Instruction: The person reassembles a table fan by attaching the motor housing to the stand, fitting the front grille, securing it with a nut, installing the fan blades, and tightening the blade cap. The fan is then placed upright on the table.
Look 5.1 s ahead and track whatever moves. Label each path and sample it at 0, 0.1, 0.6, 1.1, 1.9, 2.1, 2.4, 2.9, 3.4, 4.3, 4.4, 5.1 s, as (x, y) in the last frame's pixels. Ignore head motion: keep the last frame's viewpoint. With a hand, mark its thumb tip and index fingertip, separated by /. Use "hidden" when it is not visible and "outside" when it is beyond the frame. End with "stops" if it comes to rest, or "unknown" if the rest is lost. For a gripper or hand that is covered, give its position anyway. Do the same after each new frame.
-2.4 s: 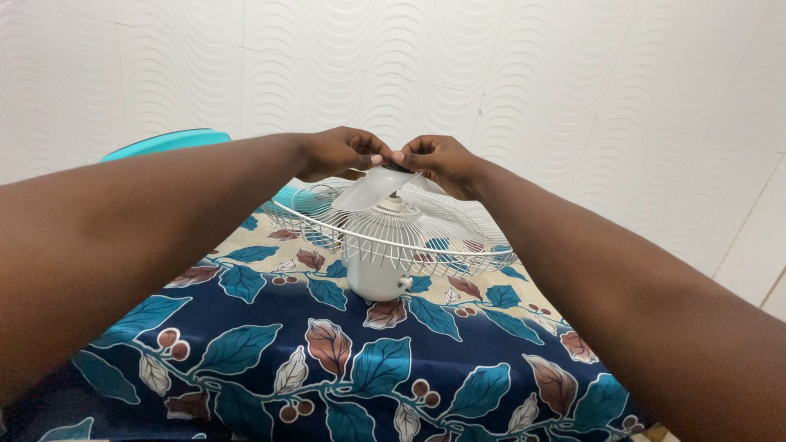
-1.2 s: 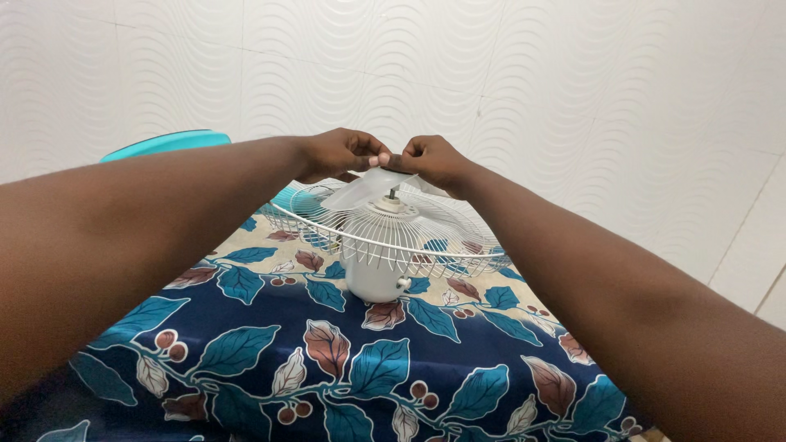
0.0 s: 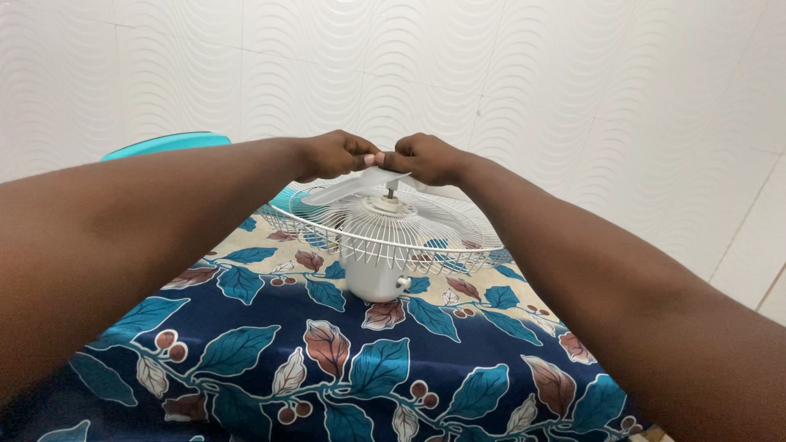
teal and white table fan: (354, 233) (354, 233) (354, 233) (354, 233) (354, 233) (354, 233) (354, 233) (340, 221) (338, 217) (370, 193) (379, 178) (391, 133)
black blade cap: (391, 167) (391, 168) (389, 166) (392, 164) (396, 159) (396, 159) (396, 159) (396, 159) (390, 155) (418, 120) (421, 93) (389, 33)
left hand: (378, 159)/(382, 162) (378, 160)/(384, 162) (378, 159)/(383, 163) (378, 157)/(379, 164) (340, 110)/(336, 110) (275, 114)/(274, 112) (245, 173)/(248, 165) (254, 220)/(252, 172) (269, 216)/(258, 176) (310, 201)/(295, 166) (325, 192)/(303, 157) (352, 178)/(327, 159)
right hand: (376, 159)/(402, 174) (378, 160)/(403, 173) (380, 158)/(403, 170) (374, 158)/(399, 173) (407, 158)/(435, 159) (478, 140)/(501, 151) (514, 229)/(508, 234) (359, 232)/(374, 213) (344, 234)/(416, 221) (388, 202)/(439, 181) (398, 185)/(415, 155) (437, 130)/(454, 53)

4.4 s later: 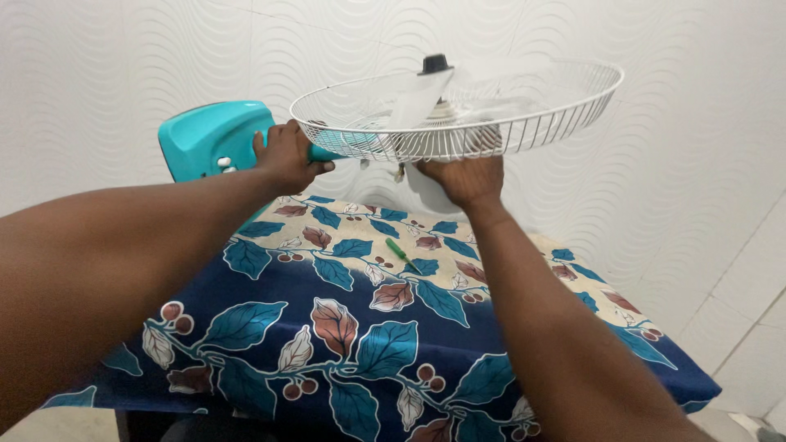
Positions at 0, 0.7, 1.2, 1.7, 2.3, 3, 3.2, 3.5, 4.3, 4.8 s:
teal and white table fan: (391, 145) (405, 97) (394, 88) (359, 93) (332, 85) (325, 90) (325, 89) (327, 87) (333, 83) (327, 89)
black blade cap: (435, 64) outside outside outside outside (295, 12) (299, 16) (314, 21) (333, 20) (286, 5)
left hand: (332, 168)/(311, 131) (361, 153)/(336, 134) (367, 149)/(343, 121) (357, 160)/(327, 124) (320, 151)/(304, 124) (339, 177)/(348, 135) (343, 184)/(363, 134) (351, 191)/(381, 136) (375, 202)/(382, 137) (324, 171)/(333, 136)
right hand: (408, 161)/(426, 130) (450, 104)/(471, 22) (439, 79)/outside (390, 64)/outside (374, 80)/(401, 24) (310, 190)/(351, 163) (309, 203)/(328, 175) (307, 214)/(308, 178) (325, 218)/(342, 178) (324, 202)/(363, 167)

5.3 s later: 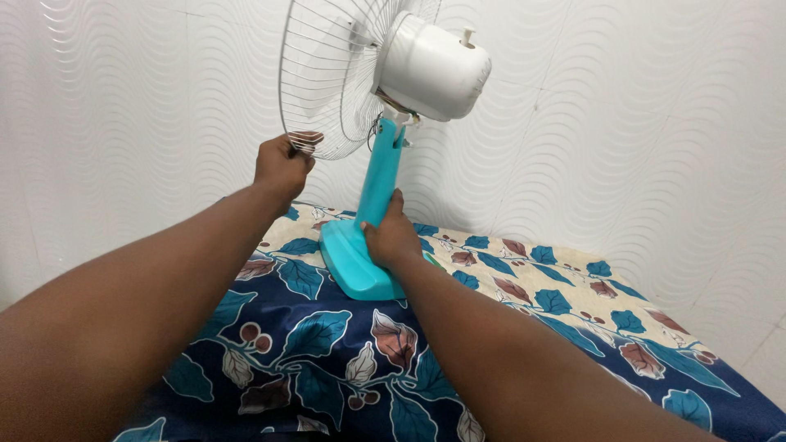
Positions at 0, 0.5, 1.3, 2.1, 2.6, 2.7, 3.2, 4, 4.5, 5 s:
black blade cap: hidden hidden hidden (359, 43) (348, 38) (343, 39) (343, 42) (371, 46) (371, 44) (384, 42)
left hand: (312, 151)/(321, 138) (295, 134)/(287, 133) (317, 110)/(295, 109) (377, 205)/(384, 171) (322, 232)/(303, 237) (318, 234)/(303, 236) (304, 244)/(293, 225) stops
right hand: (366, 226)/(404, 188) (367, 224)/(405, 187) (369, 224)/(406, 188) (365, 212)/(406, 189) (358, 221)/(397, 192) (352, 216)/(394, 191) (356, 209)/(393, 188) (369, 213)/(398, 185) (361, 208)/(393, 187) (354, 208)/(372, 184)

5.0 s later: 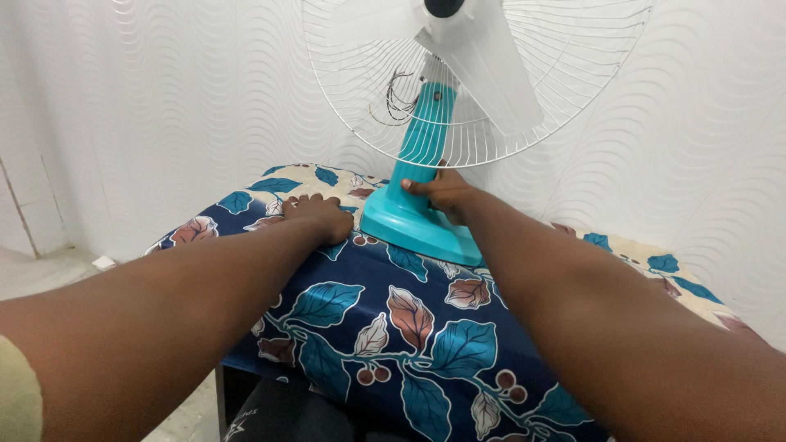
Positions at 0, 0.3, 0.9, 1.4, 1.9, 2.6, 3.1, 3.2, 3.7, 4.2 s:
teal and white table fan: (437, 88) (440, 93) (442, 96) (436, 98) (441, 98) (442, 104) stops
green-handled screwdriver: (491, 244) (491, 244) (491, 244) (491, 244) (499, 239) (410, 255) (424, 265) stops
left hand: (347, 215)/(334, 202) (349, 217)/(337, 204) (371, 224)/(363, 200) (395, 240)/(372, 201) (395, 238)/(371, 204) (389, 238)/(366, 220) (394, 182)/(404, 189) (375, 180)/(407, 181) (344, 209)/(385, 200) (345, 210)/(385, 201)
right hand: (400, 187)/(420, 163) (404, 188)/(442, 173) (398, 222)/(434, 199) (398, 225)/(431, 208) (495, 237)/(510, 246) (430, 254)/(426, 241) (519, 221)/(488, 216) (533, 245)/(493, 228) (548, 268)/(498, 241) (549, 266)/(499, 238)

